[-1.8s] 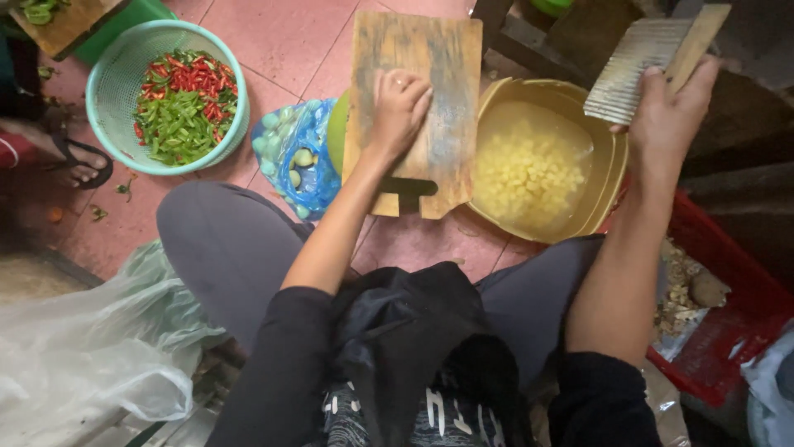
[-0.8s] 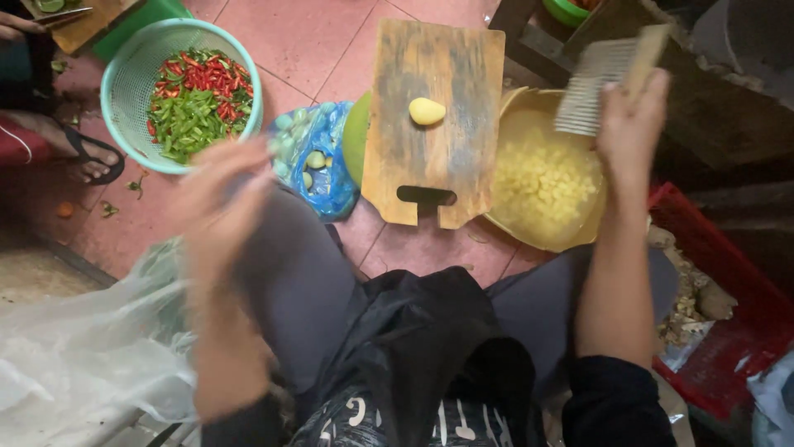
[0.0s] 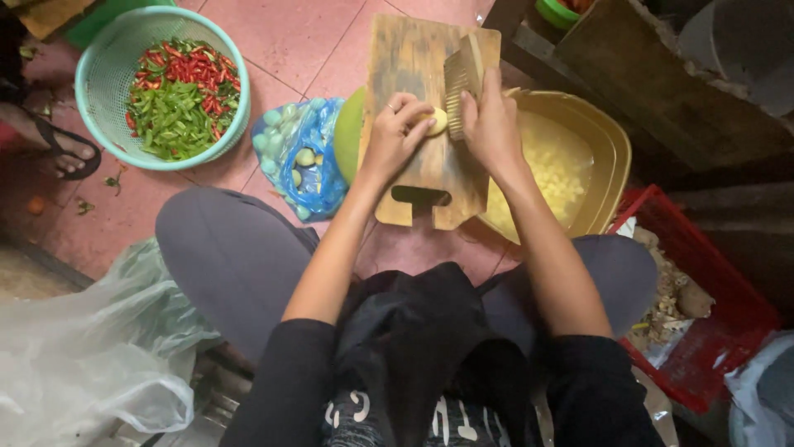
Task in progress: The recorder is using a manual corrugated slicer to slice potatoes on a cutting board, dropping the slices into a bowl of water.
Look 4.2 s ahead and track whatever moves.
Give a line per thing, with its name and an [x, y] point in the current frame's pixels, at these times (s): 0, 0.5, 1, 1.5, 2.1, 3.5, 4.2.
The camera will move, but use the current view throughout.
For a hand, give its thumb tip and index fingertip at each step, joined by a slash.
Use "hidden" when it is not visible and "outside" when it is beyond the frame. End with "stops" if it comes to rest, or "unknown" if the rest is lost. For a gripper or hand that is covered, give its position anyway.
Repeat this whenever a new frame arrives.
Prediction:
corrugated slicer with wooden handle: [463, 82] [445, 77] [597, 135] [550, 104] [438, 75] [436, 95] [433, 98]
peeled potato: [434, 120] [435, 123] [438, 123] [446, 131] [428, 127] [446, 135] [446, 134]
left hand: [431, 122]/[428, 111] [433, 124]/[429, 114] [431, 127]/[431, 115] [443, 142]/[445, 115] [432, 134]/[432, 115] [435, 137]/[437, 126] [437, 139]/[435, 130]
right hand: [466, 93]/[482, 78] [447, 100]/[459, 86] [593, 137]/[617, 125] [551, 115]/[568, 105] [447, 95]/[458, 77] [452, 109]/[460, 90] [449, 113]/[453, 98]

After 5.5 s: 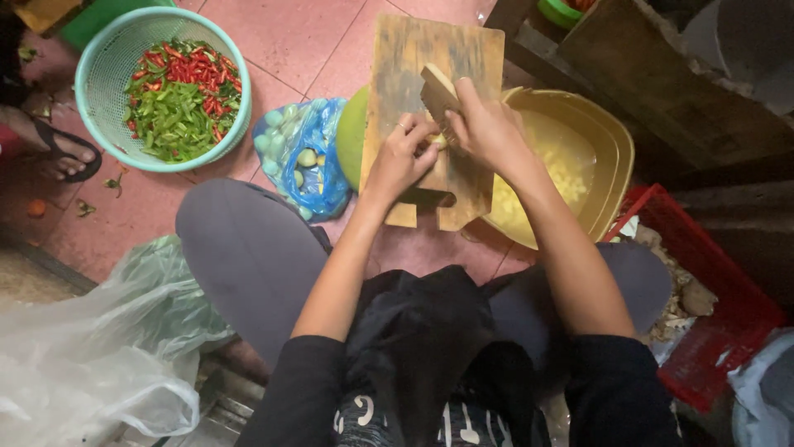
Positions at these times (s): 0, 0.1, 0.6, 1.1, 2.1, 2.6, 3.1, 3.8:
corrugated slicer with wooden handle: [439, 94] [436, 93] [457, 109] [660, 115] [432, 77] [438, 89] [482, 93] [474, 90]
peeled potato: [438, 139] [437, 140] [457, 146] [447, 140] [426, 126] [424, 125] [440, 124] [467, 135]
left hand: [437, 147]/[436, 131] [436, 146]/[436, 130] [459, 155]/[460, 133] [506, 100]/[490, 65] [425, 130]/[426, 118] [422, 134]/[420, 120] [439, 135]/[433, 112] [469, 142]/[469, 122]
right hand: [450, 113]/[462, 93] [447, 115]/[456, 95] [468, 129]/[472, 106] [653, 115]/[674, 107] [437, 103]/[450, 86] [449, 99]/[461, 85] [489, 100]/[500, 83] [479, 113]/[490, 93]

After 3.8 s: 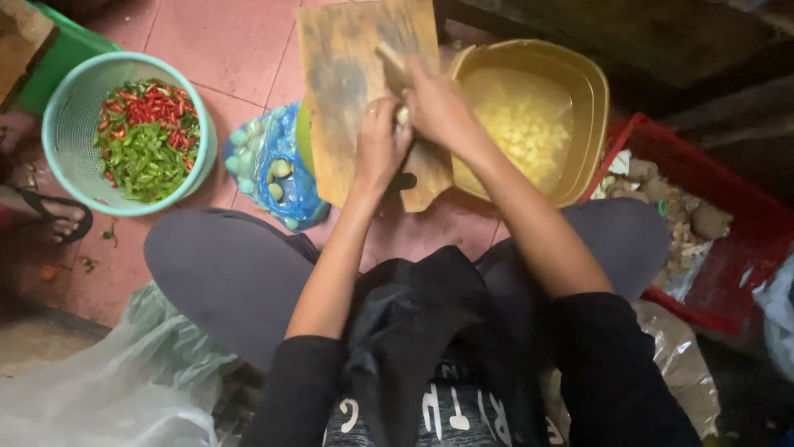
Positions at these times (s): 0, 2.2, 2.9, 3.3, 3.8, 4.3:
corrugated slicer with wooden handle: [395, 68] [380, 137] [376, 127] [374, 131] [397, 65] [391, 67]
peeled potato: hidden [275, 182] [265, 175] [312, 110] [355, 107] [369, 94]
left hand: [407, 121]/[400, 102] [284, 192]/[271, 177] [272, 166]/[258, 168] [307, 130]/[289, 92] [361, 116]/[350, 88] [375, 112]/[357, 88]
right hand: [409, 90]/[415, 67] [652, 359]/[650, 310] [375, 132]/[398, 96] [375, 117]/[392, 87] [406, 83]/[418, 59] [399, 84]/[408, 56]

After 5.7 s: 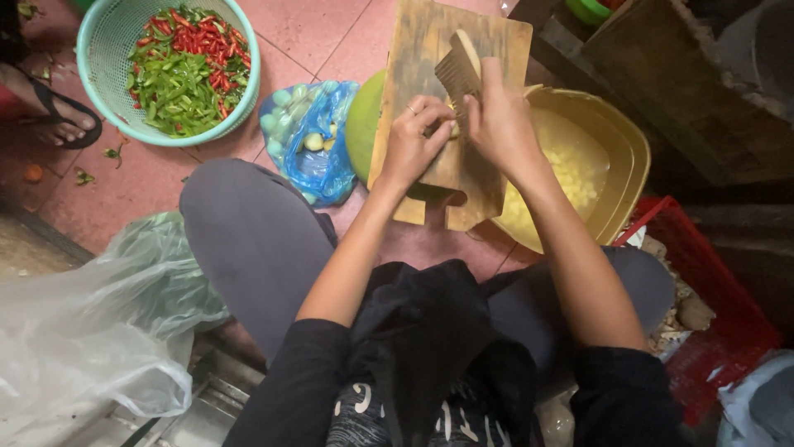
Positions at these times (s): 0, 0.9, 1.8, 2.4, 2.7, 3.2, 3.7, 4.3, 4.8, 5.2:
corrugated slicer with wooden handle: [459, 72] [483, 79] [453, 78] [527, 84] [481, 91] [461, 101] [597, 123] [668, 114] [481, 78] [477, 90]
peeled potato: [452, 122] [459, 127] [451, 126] [455, 133] [455, 137] [458, 149] [494, 95] [474, 119] [461, 127] [459, 122]
left hand: [449, 123]/[450, 116] [456, 143]/[464, 121] [453, 129]/[454, 115] [449, 151]/[463, 128] [450, 150]/[453, 127] [458, 158]/[463, 136] [566, 181]/[582, 158] [471, 129]/[469, 114] [460, 125]/[463, 114] [456, 131]/[457, 116]
right hand: [469, 95]/[482, 70] [489, 85]/[507, 62] [464, 102]/[473, 84] [532, 89]/[545, 76] [488, 113]/[503, 85] [469, 128]/[479, 113] [598, 155]/[617, 138] [660, 134]/[691, 109] [482, 101]/[499, 80] [484, 101]/[499, 81]

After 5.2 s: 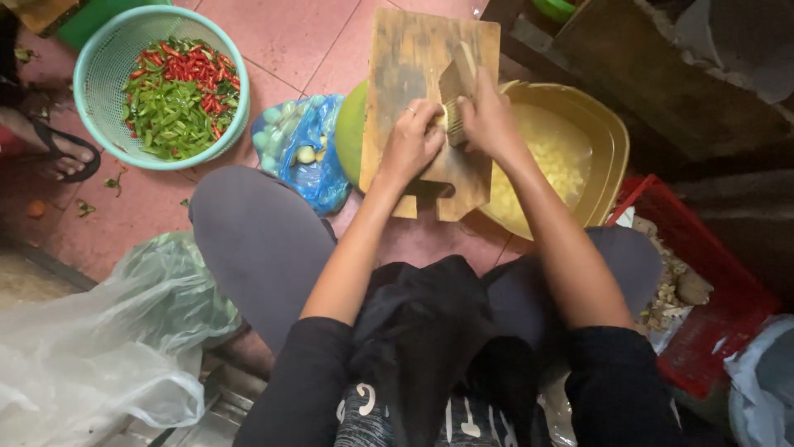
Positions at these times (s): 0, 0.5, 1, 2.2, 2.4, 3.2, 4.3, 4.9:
corrugated slicer with wooden handle: [457, 87] [506, 82] [451, 71] [629, 107] [653, 112] [549, 86] [440, 67] [460, 70]
peeled potato: hidden hidden hidden hidden [331, 158] [437, 126] [434, 116] [431, 124]
left hand: [440, 126]/[440, 112] [458, 128]/[452, 103] [454, 125]/[457, 105] [324, 155]/[320, 144] [323, 155]/[320, 152] [448, 139]/[431, 104] [434, 127]/[434, 111] [436, 140]/[437, 113]
right hand: [463, 97]/[476, 76] [514, 86]/[528, 64] [464, 95]/[471, 71] unknown

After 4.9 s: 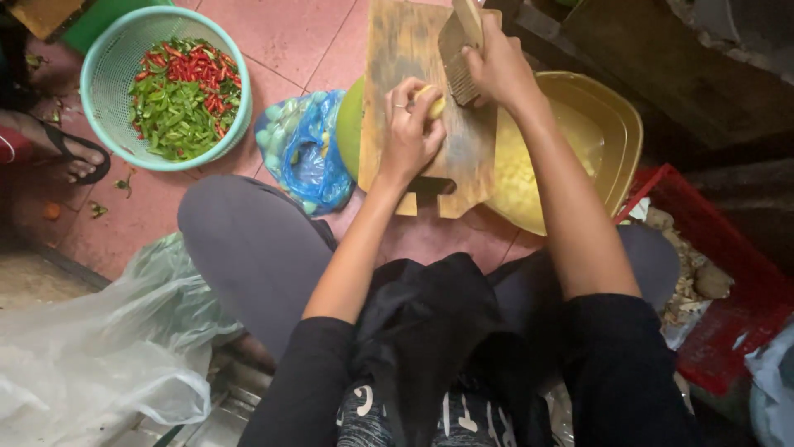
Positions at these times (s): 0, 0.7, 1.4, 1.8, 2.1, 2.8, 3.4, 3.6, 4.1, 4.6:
corrugated slicer with wooden handle: [462, 47] [430, 55] [444, 64] [441, 61] [432, 62] [532, 72] [464, 94] [446, 94] [517, 97] [601, 99]
peeled potato: [433, 103] [432, 109] [438, 107] [439, 109] [436, 107] [442, 128] [440, 125] [434, 129] [506, 139] hidden
thick potato slice: hidden hidden hidden hidden hidden [459, 75] [459, 75] [459, 75] [459, 75] [447, 88]
left hand: [438, 119]/[438, 91] [433, 115]/[430, 97] [440, 121]/[432, 97] [437, 115]/[438, 95] [433, 113]/[433, 93] [428, 141]/[441, 115] [439, 138]/[434, 112] [438, 136]/[434, 115] [504, 151]/[507, 123] [456, 89]/[451, 70]
right hand: [465, 48]/[477, 12] [441, 77]/[449, 54] [454, 79]/[465, 58] [451, 80]/[461, 59] [444, 88]/[449, 67] [534, 81]/[549, 62] [470, 107]/[483, 71] [453, 110]/[466, 92] [526, 127]/[536, 108] [600, 108]/[622, 90]

